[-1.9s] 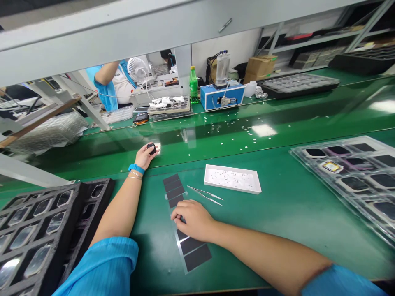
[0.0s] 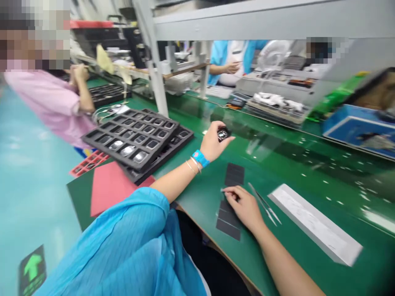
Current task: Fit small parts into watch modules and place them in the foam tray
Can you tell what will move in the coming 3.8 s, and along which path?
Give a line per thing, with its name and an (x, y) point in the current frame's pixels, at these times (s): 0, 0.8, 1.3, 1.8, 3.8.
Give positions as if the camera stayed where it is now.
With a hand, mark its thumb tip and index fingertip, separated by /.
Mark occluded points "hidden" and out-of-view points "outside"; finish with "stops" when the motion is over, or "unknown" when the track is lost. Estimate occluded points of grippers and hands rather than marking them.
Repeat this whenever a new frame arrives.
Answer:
metal tweezers: (264, 205) (264, 205) (264, 205) hidden (255, 193)
left hand: (229, 139)/(222, 128) (93, 125)/(91, 126) unknown
right hand: (226, 193)/(222, 193) (222, 194)/(221, 192) (227, 187)/(223, 184) (254, 186)/(252, 180) (246, 188)/(244, 183)

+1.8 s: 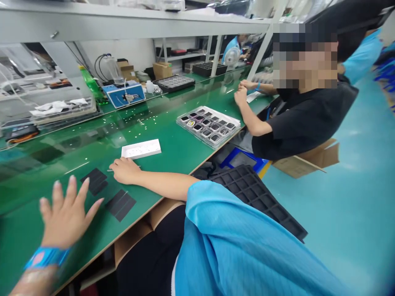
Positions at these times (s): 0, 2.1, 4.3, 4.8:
metal tweezers: hidden (111, 175) (120, 172) (120, 170)
right hand: (114, 171)/(111, 170) (105, 180)/(105, 179) (109, 185)/(111, 185) (109, 183)/(112, 183)

